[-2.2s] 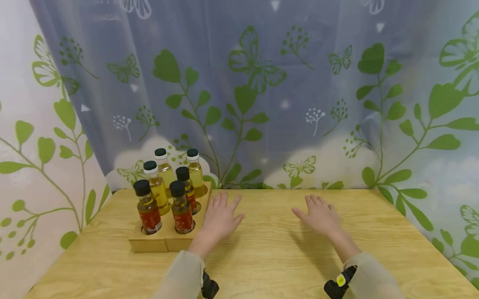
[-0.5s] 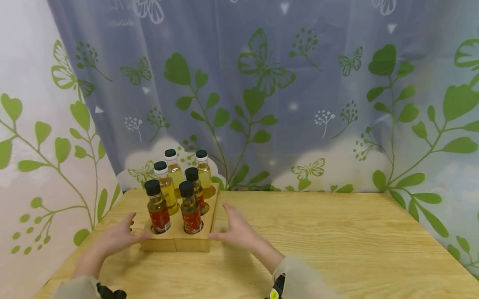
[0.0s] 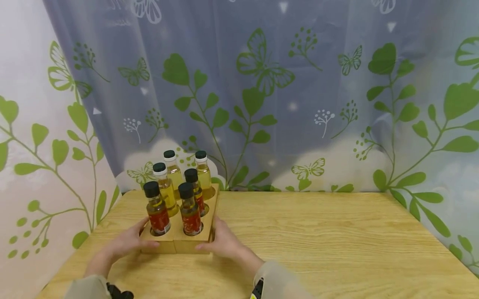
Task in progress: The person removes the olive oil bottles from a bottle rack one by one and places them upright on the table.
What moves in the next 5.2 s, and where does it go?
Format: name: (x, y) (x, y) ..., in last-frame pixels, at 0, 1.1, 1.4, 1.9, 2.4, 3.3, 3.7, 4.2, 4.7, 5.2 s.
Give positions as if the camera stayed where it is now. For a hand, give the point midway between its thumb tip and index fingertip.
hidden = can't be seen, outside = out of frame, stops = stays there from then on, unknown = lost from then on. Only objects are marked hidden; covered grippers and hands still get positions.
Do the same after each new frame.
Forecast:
wooden bottle rack: (178, 227) (178, 226) (180, 226) (181, 227) (191, 227) (219, 228) (239, 229) (260, 234) (269, 241) (274, 246)
yellow oil bottle with green and white cap: (204, 175) (204, 175) (204, 174) (205, 175) (215, 176) (243, 176) (261, 176) (278, 178) (287, 181) (291, 184)
red-label oil bottle with black cap: (196, 193) (196, 193) (198, 192) (199, 192) (209, 193) (236, 192) (253, 190) (272, 202) (282, 207) (287, 212)
red-label oil bottle with black cap: (190, 212) (190, 211) (192, 211) (194, 211) (204, 212) (235, 214) (256, 215) (278, 222) (290, 229) (295, 236)
left hand: (159, 225) (159, 224) (160, 225) (160, 224) (169, 224) (195, 224) (213, 225) (228, 232) (236, 241) (239, 247)
right hand: (204, 223) (206, 223) (208, 224) (210, 224) (219, 225) (247, 227) (266, 229) (286, 235) (298, 242) (304, 248)

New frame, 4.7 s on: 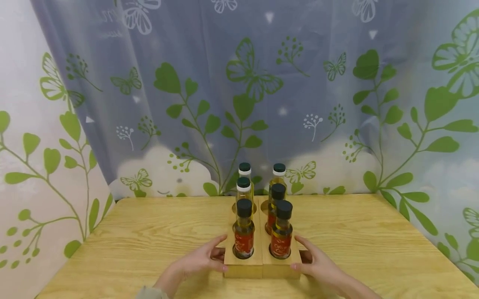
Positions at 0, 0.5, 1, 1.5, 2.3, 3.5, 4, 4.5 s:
yellow oil bottle with green and white cap: (278, 184) (282, 187) (282, 188) (283, 189) (283, 189) (286, 182) (294, 174) (316, 176)
red-label oil bottle with black cap: (281, 232) (287, 238) stops
right hand: (290, 244) (295, 250) (297, 248) (300, 204) (283, 194) (282, 189) (287, 176) (310, 174)

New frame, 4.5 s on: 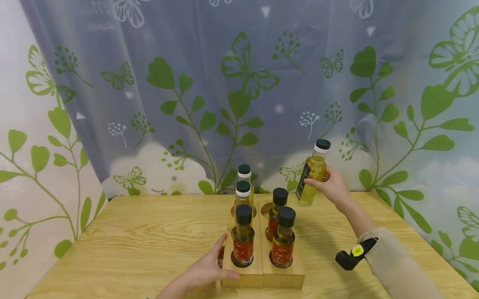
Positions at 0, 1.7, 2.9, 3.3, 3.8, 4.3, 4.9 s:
yellow oil bottle with green and white cap: (312, 174) (353, 194) stops
right hand: (306, 172) (346, 188) (353, 191) (361, 192) (335, 200) (294, 209) (276, 216)

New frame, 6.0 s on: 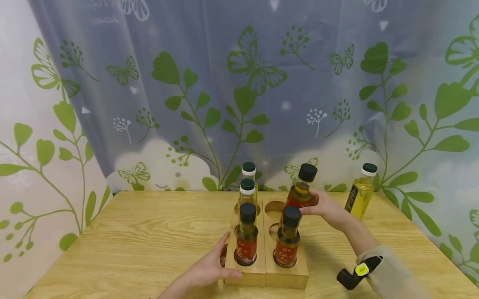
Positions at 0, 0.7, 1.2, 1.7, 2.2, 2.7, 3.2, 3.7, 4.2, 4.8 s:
red-label oil bottle with black cap: (299, 196) (343, 210) (370, 217) (376, 221) stops
right hand: (292, 200) (337, 207) (360, 212) (367, 215) (368, 214) (369, 213) (382, 222) (371, 223) (329, 220) (297, 227)

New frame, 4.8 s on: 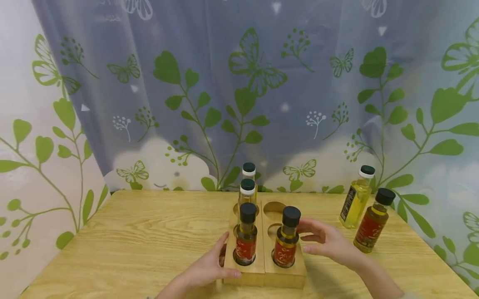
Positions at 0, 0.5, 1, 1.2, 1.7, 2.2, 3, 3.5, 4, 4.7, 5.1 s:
red-label oil bottle with black cap: (287, 238) (287, 238) (287, 238) (287, 238) (288, 238) (293, 231) (306, 226) (326, 225) (349, 230) (384, 240) (397, 248)
right hand: (296, 227) (283, 233) (281, 234) (281, 233) (282, 232) (289, 224) (301, 218) (320, 218) (342, 221) (376, 229) (389, 234)

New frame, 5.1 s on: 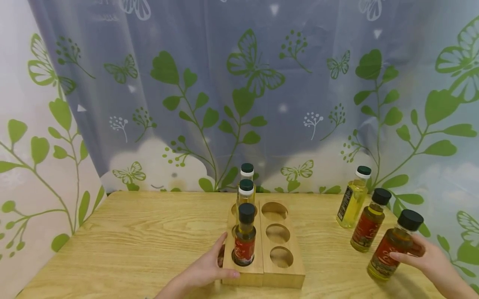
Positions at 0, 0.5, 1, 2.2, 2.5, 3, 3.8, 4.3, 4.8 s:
right hand: (386, 234) (392, 235) (393, 236) (379, 239) (341, 224) (301, 199) (265, 183) (252, 187) (248, 190)

